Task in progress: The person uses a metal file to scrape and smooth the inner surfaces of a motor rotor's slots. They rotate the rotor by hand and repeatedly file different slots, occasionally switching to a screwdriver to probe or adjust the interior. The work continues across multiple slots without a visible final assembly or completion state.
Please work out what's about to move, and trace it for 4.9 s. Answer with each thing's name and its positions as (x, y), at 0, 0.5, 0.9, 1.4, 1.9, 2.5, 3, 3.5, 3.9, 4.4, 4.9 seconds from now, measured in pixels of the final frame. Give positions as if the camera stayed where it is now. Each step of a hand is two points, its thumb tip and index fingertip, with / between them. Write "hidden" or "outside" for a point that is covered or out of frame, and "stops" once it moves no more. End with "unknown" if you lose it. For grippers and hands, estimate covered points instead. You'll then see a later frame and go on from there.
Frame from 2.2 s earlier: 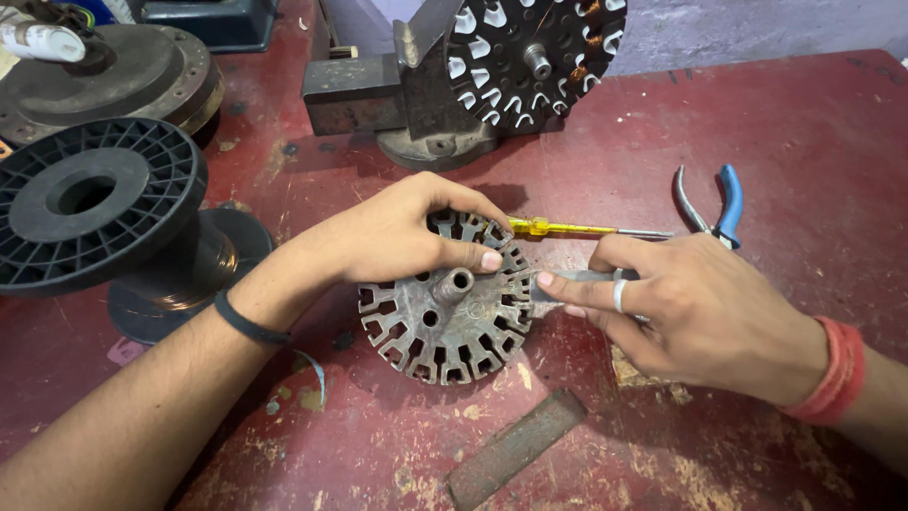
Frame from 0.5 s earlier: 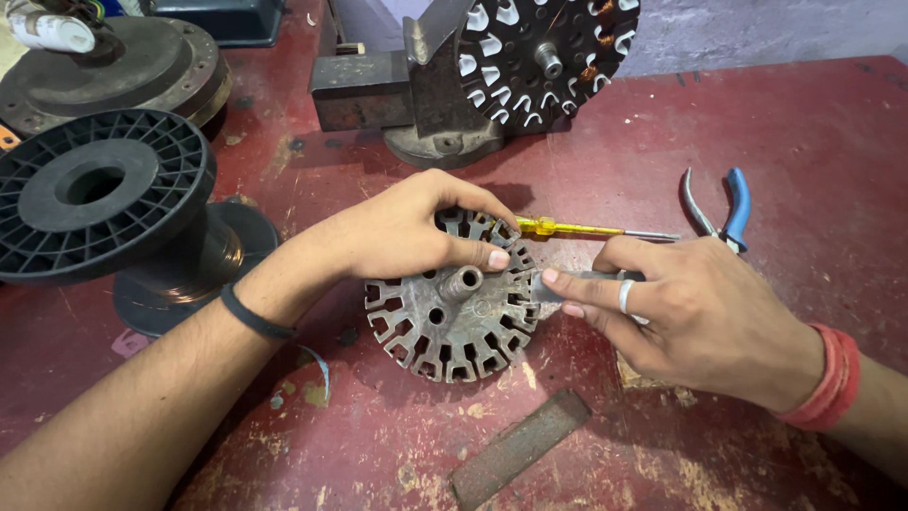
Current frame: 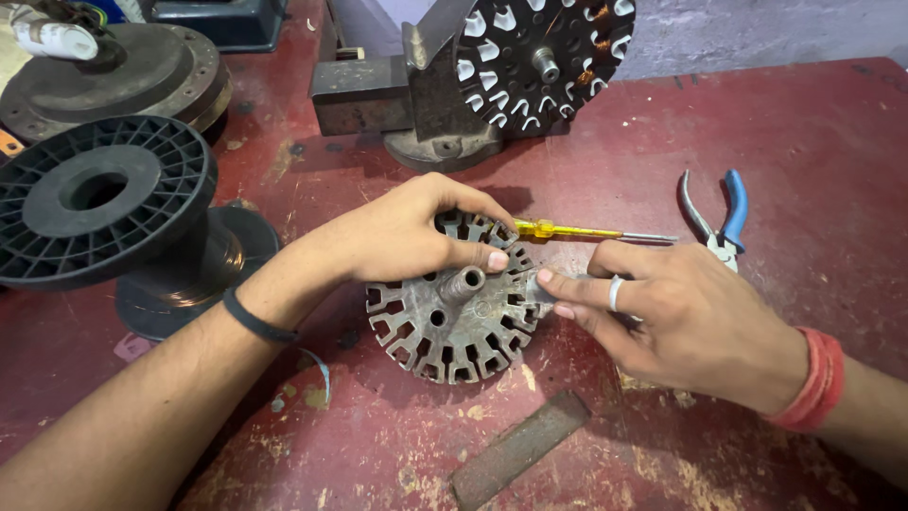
flat steel hacksaw blade scraper: (621, 301) (616, 316) (622, 319) (608, 321) (611, 312) (581, 316) stops
left hand: (504, 267)/(515, 229) (500, 263)/(513, 230) (503, 265)/(513, 232) (491, 246)/(493, 225) (488, 243)/(445, 222) (489, 248)/(501, 227) stops
right hand: (566, 320)/(534, 286) (561, 321)/(532, 286) (569, 328)/(542, 291) (552, 326)/(533, 288) (553, 310)/(536, 267) (530, 309)/(512, 267) (531, 301)/(516, 258) stops

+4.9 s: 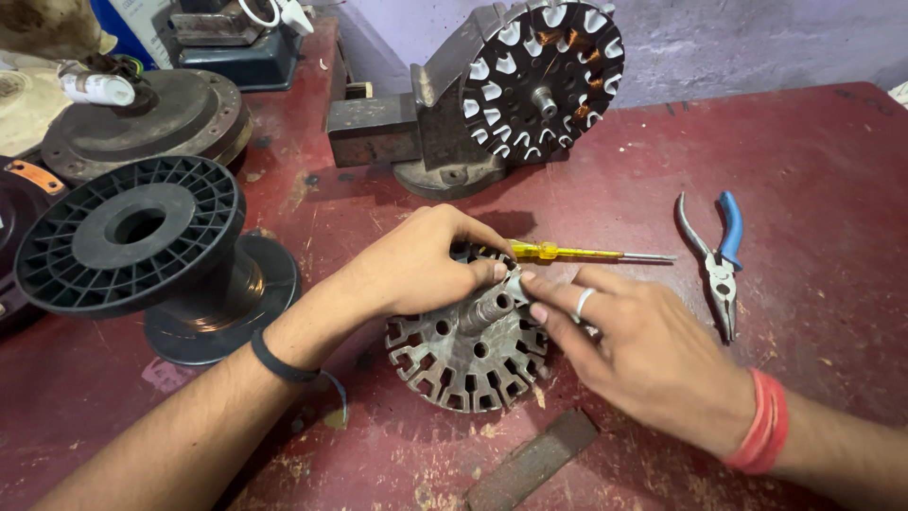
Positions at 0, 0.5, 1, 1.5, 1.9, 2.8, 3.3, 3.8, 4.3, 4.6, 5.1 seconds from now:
left hand: (498, 270)/(508, 252) (497, 270)/(509, 250) (499, 270)/(507, 251) (495, 278)/(509, 251) (496, 279)/(510, 251) (491, 289)/(517, 239) (489, 309)/(509, 265) (489, 306)/(511, 266) (489, 306)/(511, 271) (490, 306)/(511, 269) (489, 302)/(512, 260)
right hand: (541, 317)/(527, 280) (541, 318)/(526, 281) (544, 306)/(532, 275) (546, 323)/(529, 278) (549, 315)/(527, 276) (541, 328)/(518, 283) (545, 332)/(514, 285) (550, 327)/(521, 285) (550, 332)/(523, 290) (552, 334)/(526, 291) (542, 329)/(527, 277)

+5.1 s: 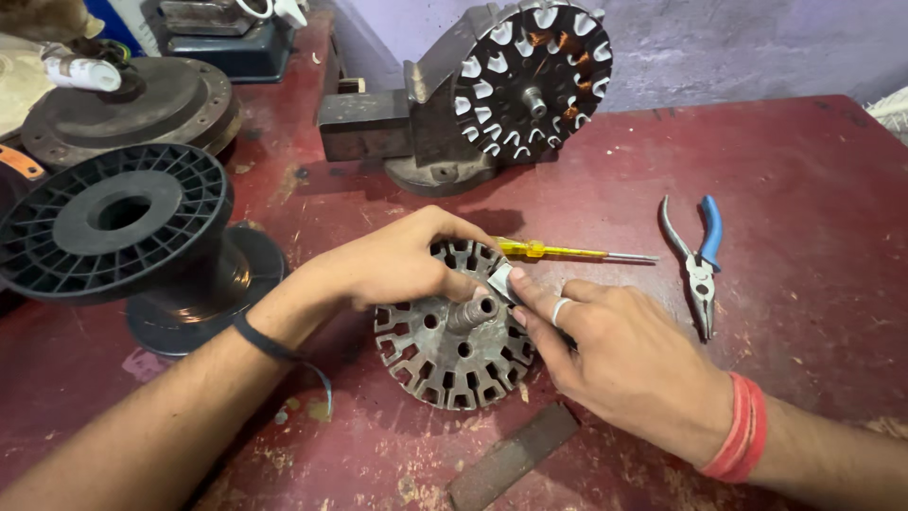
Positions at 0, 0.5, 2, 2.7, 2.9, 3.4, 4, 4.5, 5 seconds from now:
flat steel hacksaw blade scraper: (566, 338) (563, 346) (566, 358) (569, 334) (570, 327) (579, 297) (596, 202) (594, 181) (572, 193)
left hand: (476, 298)/(499, 258) (468, 295)/(492, 254) (478, 297)/(495, 255) (473, 301)/(494, 256) (472, 300)/(497, 259) (475, 299)/(500, 249) (488, 302)/(503, 257) (487, 307)/(515, 259) (494, 308)/(518, 253)
right hand: (526, 325)/(513, 273) (528, 334)/(512, 283) (523, 339)/(509, 293) (525, 321)/(508, 271) (522, 322)/(503, 276) (551, 286)/(536, 268) (603, 221)/(595, 217) (570, 203)/(564, 228) (532, 249)/(523, 253)

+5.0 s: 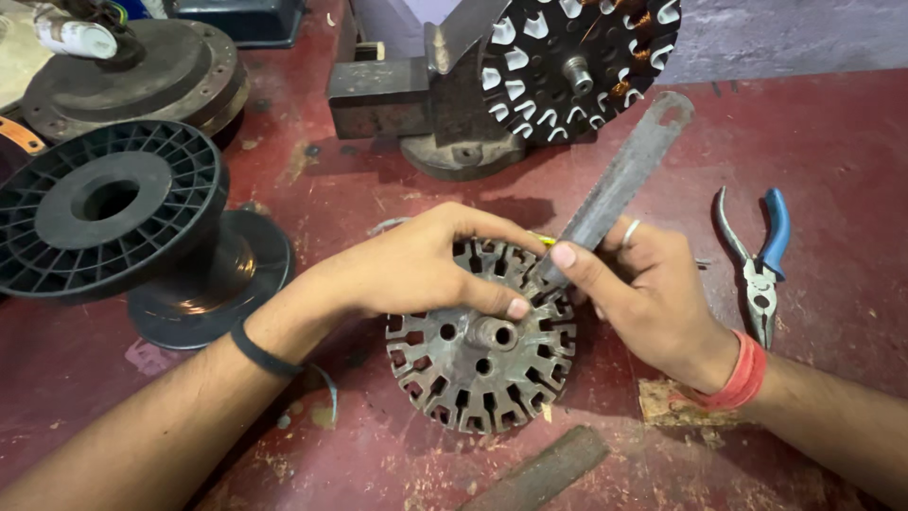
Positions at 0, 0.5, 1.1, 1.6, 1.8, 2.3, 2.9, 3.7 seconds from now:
flat steel hacksaw blade scraper: (616, 187) (624, 181) (626, 182) (619, 182) (615, 190) (613, 188) (640, 362) (660, 235)
left hand: (521, 316)/(550, 253) (521, 309)/(546, 257) (524, 309)/(547, 257) (520, 307)/(546, 258) (522, 311)/(544, 258) (523, 311)/(547, 257) (493, 265)/(539, 257) (523, 311)/(540, 258)
right hand: (566, 249)/(554, 252) (564, 249)/(562, 266) (563, 250)/(564, 272) (560, 248)/(557, 263) (559, 260)/(554, 268) (565, 248)/(551, 248) (546, 326)/(548, 307) (582, 244)/(573, 262)

